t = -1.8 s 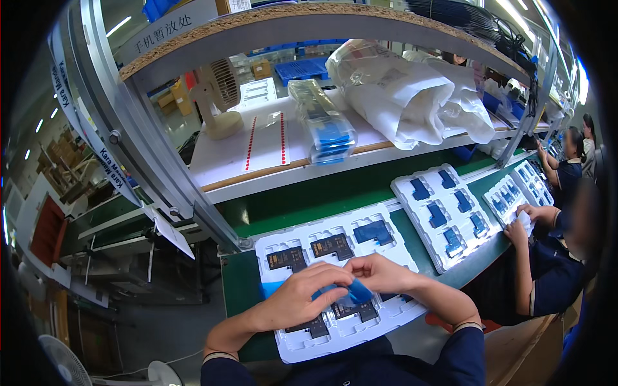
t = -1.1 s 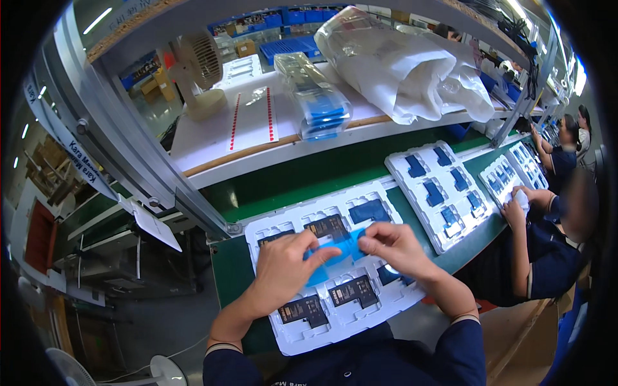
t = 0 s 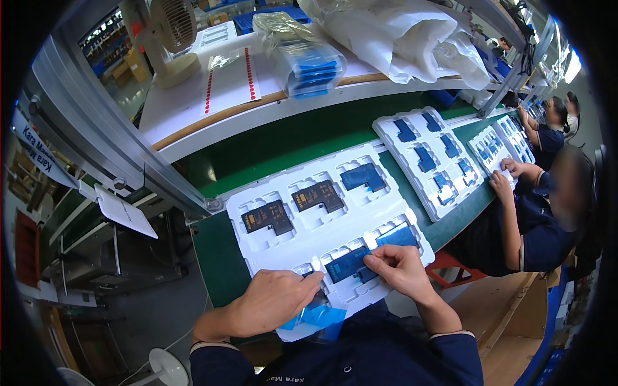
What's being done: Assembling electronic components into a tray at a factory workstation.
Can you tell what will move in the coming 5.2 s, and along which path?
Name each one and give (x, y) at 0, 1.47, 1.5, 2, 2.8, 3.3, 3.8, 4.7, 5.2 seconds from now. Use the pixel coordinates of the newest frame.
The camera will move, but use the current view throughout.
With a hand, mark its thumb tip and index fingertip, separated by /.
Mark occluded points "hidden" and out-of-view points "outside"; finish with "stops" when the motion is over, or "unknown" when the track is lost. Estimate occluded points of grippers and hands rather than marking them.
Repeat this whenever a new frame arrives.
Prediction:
blue protective film: hidden hidden hidden hidden hidden (335, 185) (336, 172) (311, 192) (311, 192)
blue protective film: hidden hidden hidden hidden hidden hidden (300, 200) (290, 240) (294, 238)
clear film backing sheet: (315, 317) (329, 312) (330, 311) (323, 292) (338, 207) (307, 213) (304, 204) (289, 241) (291, 239)
left hand: (316, 291)/(316, 277) (326, 288)/(335, 274) (329, 286)/(337, 273) (335, 264)/(345, 242) (336, 200)/(314, 199) (318, 211)/(310, 201) (284, 212)/(273, 208) (284, 234)/(282, 229) (289, 234)/(284, 231)
right hand: (367, 259)/(367, 262) (370, 261)/(376, 263) (373, 260)/(378, 262) (344, 270)/(322, 242) (351, 192)/(348, 188) (353, 183)/(352, 185) (358, 174)/(356, 176) (330, 191)/(331, 195) (330, 192)/(332, 195)

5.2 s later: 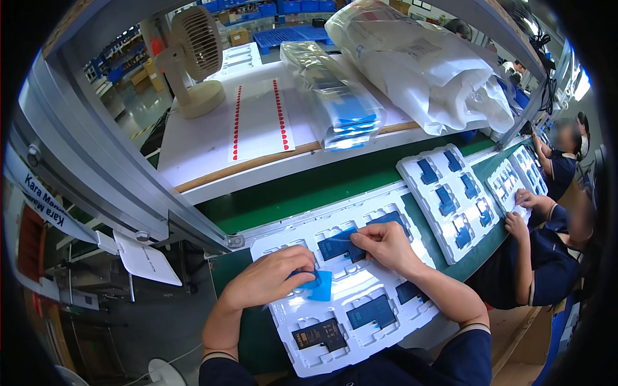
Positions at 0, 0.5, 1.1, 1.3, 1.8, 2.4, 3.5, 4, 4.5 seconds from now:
blue protective film: (317, 284) (326, 284) (331, 273) (329, 265) (353, 244) (287, 265) (286, 263) (284, 265) (291, 266)
clear film backing sheet: (314, 285) (321, 285) (326, 273) (324, 265) (289, 266) hidden hidden hidden hidden
left hand: (312, 280)/(307, 276) (321, 281)/(314, 277) (323, 273)/(317, 268) (328, 266)/(324, 260) (299, 246)/(275, 252) (268, 288)/(268, 275) (270, 288)/(270, 273) (267, 287)/(275, 273) (263, 287)/(268, 274)
right hand: (354, 238)/(354, 239) (352, 241)/(354, 238) (355, 246)/(356, 243) (344, 267)/(341, 255) (362, 236)/(360, 238) (304, 256)/(308, 262) (303, 257)/(308, 264) (300, 259)/(307, 266) (338, 232)/(354, 232)

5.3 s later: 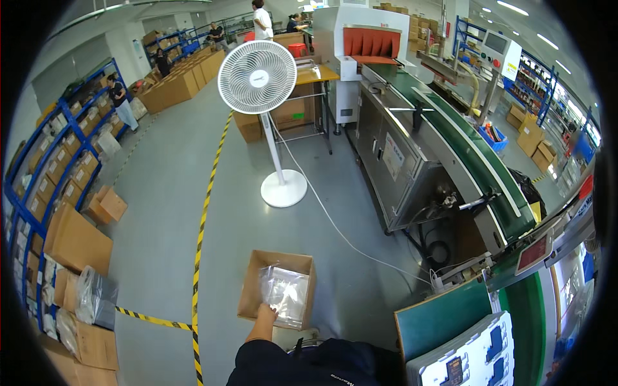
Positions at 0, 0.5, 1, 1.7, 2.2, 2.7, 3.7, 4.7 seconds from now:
blue protective film: hidden hidden hidden outside outside outside (437, 381) (450, 370)
clear film backing sheet: (273, 294) (268, 279) hidden hidden hidden hidden hidden hidden
clear film backing sheet: hidden hidden hidden (470, 376) (469, 353) (464, 342) (461, 357) hidden
left hand: (267, 300)/(272, 300) (270, 306)/(271, 307) (264, 272)/(256, 271) outside outside outside (462, 344)/(455, 349) (436, 347)/(447, 351)
right hand: (534, 252)/(537, 247) (574, 300)/(573, 301) unknown

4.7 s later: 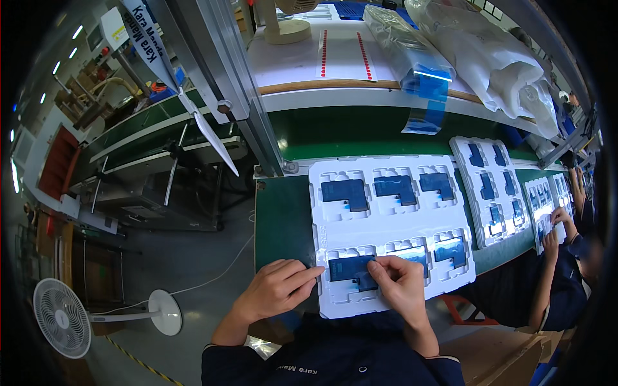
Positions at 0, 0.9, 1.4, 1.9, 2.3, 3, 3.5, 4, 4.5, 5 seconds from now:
white plastic tray of six batteries: (396, 226) (396, 226) (396, 226) (396, 226) (396, 226) (398, 223) (399, 225) (411, 219) (459, 208) (502, 183)
clear film backing sheet: hidden hidden hidden hidden hidden hidden (285, 318) (285, 318) (301, 276) (344, 248)
left hand: (311, 282)/(321, 271) (318, 284)/(332, 273) (315, 283)/(329, 273) (316, 282)/(326, 271) (314, 280)/(321, 264) (305, 273)/(300, 244) (300, 276)/(293, 246) (303, 273)/(303, 238) (338, 228)/(344, 213) (405, 202)/(408, 210)
right hand: (371, 265)/(371, 266) (368, 267)/(369, 267) (417, 253)/(428, 252) (460, 233)/(466, 242) (456, 232)/(461, 242) (457, 233)/(461, 242) (455, 231)/(457, 243) (464, 228)/(459, 229) (492, 242)/(484, 226) (506, 229)/(507, 219)

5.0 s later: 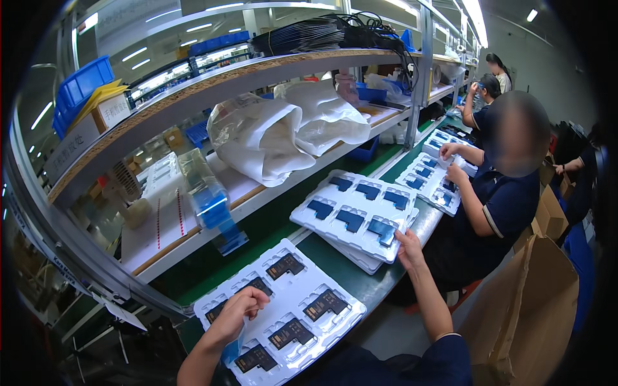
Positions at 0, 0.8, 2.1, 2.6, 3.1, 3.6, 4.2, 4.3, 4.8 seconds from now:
blue protective film: hidden hidden hidden hidden (263, 289) (274, 284) (289, 265) stops
blue protective film: hidden hidden hidden hidden hidden (253, 309) (278, 312) stops
clear film backing sheet: (232, 347) (271, 319) (291, 308) (265, 302) (241, 309) (255, 305) (278, 313) stops
left hand: (254, 297)/(266, 299) (291, 280)/(297, 275) (309, 275)/(310, 259) (270, 282)/(269, 278) (255, 288)/(246, 273) (261, 288)/(250, 295) (271, 295)/(270, 290) (271, 293)/(269, 284) (269, 294)/(266, 282)
right hand: (395, 232)/(392, 224) (382, 247)/(392, 263) (375, 241)/(381, 249) (297, 246)/(305, 253) (275, 282)/(268, 280) (281, 277)/(282, 273) (293, 258)/(297, 261) stops

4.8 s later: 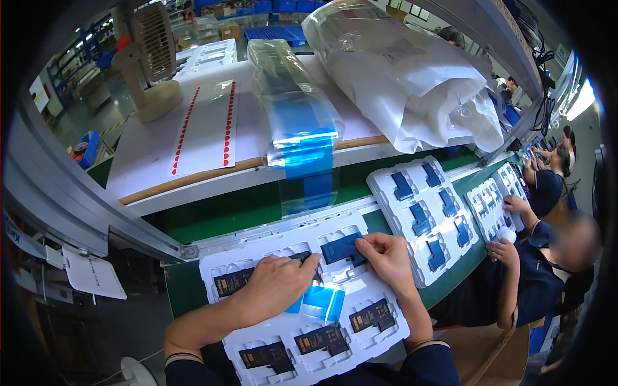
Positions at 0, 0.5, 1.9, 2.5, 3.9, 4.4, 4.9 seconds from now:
blue protective film: (317, 301) (318, 301) (327, 288) (323, 270) (368, 311) stops
clear film backing sheet: (317, 303) (317, 303) (323, 290) (316, 271) (336, 370) (336, 356) (339, 355)
left hand: (311, 276)/(312, 258) (311, 275)/(312, 259) (324, 275)/(331, 268) (329, 270)/(329, 260) (334, 377)/(328, 368) (332, 361)/(325, 350) (335, 358)/(327, 347)
right hand: (358, 242)/(358, 245) (357, 243)/(357, 245) (342, 293)/(332, 275) (328, 280)/(334, 268) (391, 307)/(387, 309) (385, 309)/(383, 309) (384, 309)/(383, 310)

